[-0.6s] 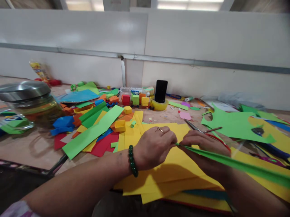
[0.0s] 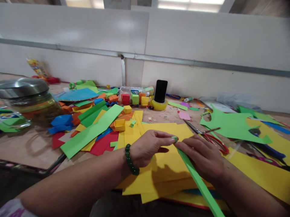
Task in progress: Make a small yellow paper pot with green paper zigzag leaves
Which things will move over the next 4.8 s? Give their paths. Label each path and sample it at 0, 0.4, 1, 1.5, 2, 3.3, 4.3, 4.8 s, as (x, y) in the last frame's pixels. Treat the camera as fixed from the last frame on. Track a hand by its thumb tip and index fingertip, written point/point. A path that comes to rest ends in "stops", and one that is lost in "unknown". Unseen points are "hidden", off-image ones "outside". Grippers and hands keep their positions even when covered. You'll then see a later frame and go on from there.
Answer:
narrow folded green paper strip: (198, 179) (214, 148) (186, 120) (206, 142) (204, 139) (192, 124) (200, 125) (211, 142)
left hand: (181, 140)/(178, 140) (171, 137)/(177, 140) (171, 141)/(176, 141) (170, 138)/(174, 139) (171, 145)/(177, 146) (171, 144)/(178, 143) (174, 141)/(178, 142) (169, 140)/(174, 143)
right hand: (184, 148)/(172, 145) (177, 140)/(172, 139) (171, 136)/(173, 140) (173, 139)/(174, 137) (172, 141)/(173, 141) (171, 139)/(171, 143) (174, 139)/(175, 140) (173, 141)/(174, 139)

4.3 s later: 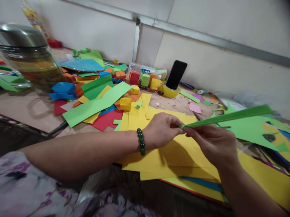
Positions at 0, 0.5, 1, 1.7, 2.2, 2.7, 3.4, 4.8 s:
narrow folded green paper strip: (224, 118) (235, 139) (241, 133) (224, 117) (229, 123) (234, 155) (193, 159) (198, 174)
left hand: (185, 131)/(188, 132) (179, 129)/(184, 132) (181, 129)/(183, 131) (186, 129)/(188, 134) (182, 128)/(185, 133) (182, 127)/(185, 134) (189, 125)/(193, 126) (206, 137)/(200, 143)
right hand: (185, 129)/(185, 130) (185, 130)/(186, 128) (187, 130)/(189, 130) (187, 125)/(185, 128) (187, 126)/(188, 128) (190, 131)/(190, 130) (194, 130)/(189, 128) (198, 133)/(195, 139)

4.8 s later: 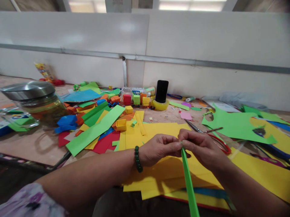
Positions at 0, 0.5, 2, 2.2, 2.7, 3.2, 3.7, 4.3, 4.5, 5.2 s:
narrow folded green paper strip: (188, 181) (189, 181) (169, 159) (174, 160) (178, 160) (194, 143) (189, 125) (187, 126) (193, 127) (194, 131)
left hand: (186, 144)/(187, 150) (185, 147)/(186, 151) (173, 135)/(172, 140) (170, 131)/(170, 139) (169, 133)/(169, 140) (169, 134)/(171, 141) (169, 139)/(177, 142) (176, 138)/(177, 144) (177, 140)/(178, 143) (179, 142)/(179, 147)
right hand: (181, 141)/(182, 148) (182, 141)/(183, 146) (173, 142)/(169, 141) (174, 142)/(169, 140) (173, 142)/(168, 140) (175, 139)/(172, 138) (175, 136)/(174, 138) (174, 138)/(174, 139) (176, 138)/(174, 140) (178, 140)/(177, 143)

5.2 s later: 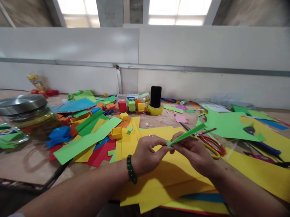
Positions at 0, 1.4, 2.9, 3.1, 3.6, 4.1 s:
narrow folded green paper strip: (186, 135) (177, 130) (192, 130) (191, 131) (184, 132) (183, 135)
left hand: (173, 147)/(173, 152) (174, 146)/(170, 148) (159, 127)/(160, 128) (165, 135)/(162, 128) (165, 134)/(162, 130) (171, 145)/(174, 142)
right hand: (172, 145)/(171, 149) (172, 142)/(173, 141) (182, 129)/(181, 129) (180, 131)/(179, 130) (177, 132)/(176, 133) (171, 139)/(171, 138)

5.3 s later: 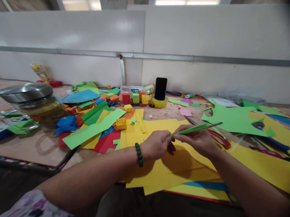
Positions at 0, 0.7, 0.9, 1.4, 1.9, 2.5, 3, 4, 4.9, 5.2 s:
narrow folded green paper strip: (188, 131) (186, 125) (177, 121) (191, 126) (193, 138) (179, 150) (172, 146) (176, 137) (179, 141) (183, 137)
left hand: (174, 136)/(174, 145) (172, 131)/(173, 139) (171, 134)/(172, 139) (175, 134)/(176, 141) (172, 135)/(171, 142) (171, 129)/(175, 133) (173, 137)/(179, 135) (174, 140)/(175, 145) (174, 130)/(173, 132) (172, 126)/(172, 131)
right hand: (174, 136)/(174, 137) (179, 131)/(181, 137) (180, 132)/(180, 127) (178, 129)/(180, 131) (181, 135)/(182, 135) (180, 144)/(168, 138) (178, 136)/(180, 135) (178, 138)/(178, 138) (175, 133)/(172, 129) (176, 131)/(176, 128)

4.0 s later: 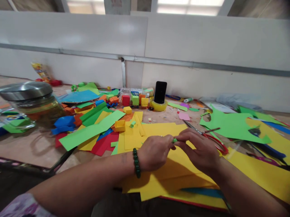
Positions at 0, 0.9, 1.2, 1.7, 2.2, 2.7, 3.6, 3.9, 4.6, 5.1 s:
narrow folded green paper strip: (175, 141) (177, 145) (182, 141) (182, 137) (182, 137) (181, 135) (180, 134) (180, 134) (179, 137) (178, 137)
left hand: (173, 144)/(173, 149) (173, 134)/(172, 136) (171, 130)/(171, 135) (170, 132)/(169, 132) (171, 132)/(168, 133) (170, 133)/(169, 133) (171, 132)/(169, 134) (171, 132)/(169, 134) (170, 134)/(168, 136) (170, 134)/(167, 128)
right hand: (177, 142)/(176, 143) (174, 137)/(171, 132) (175, 135)/(175, 132) (177, 134)/(177, 132) (178, 134)/(177, 132) (178, 133)/(177, 131) (178, 133)/(177, 131) (178, 133)/(177, 131) (175, 136)/(174, 133) (174, 136)/(173, 134)

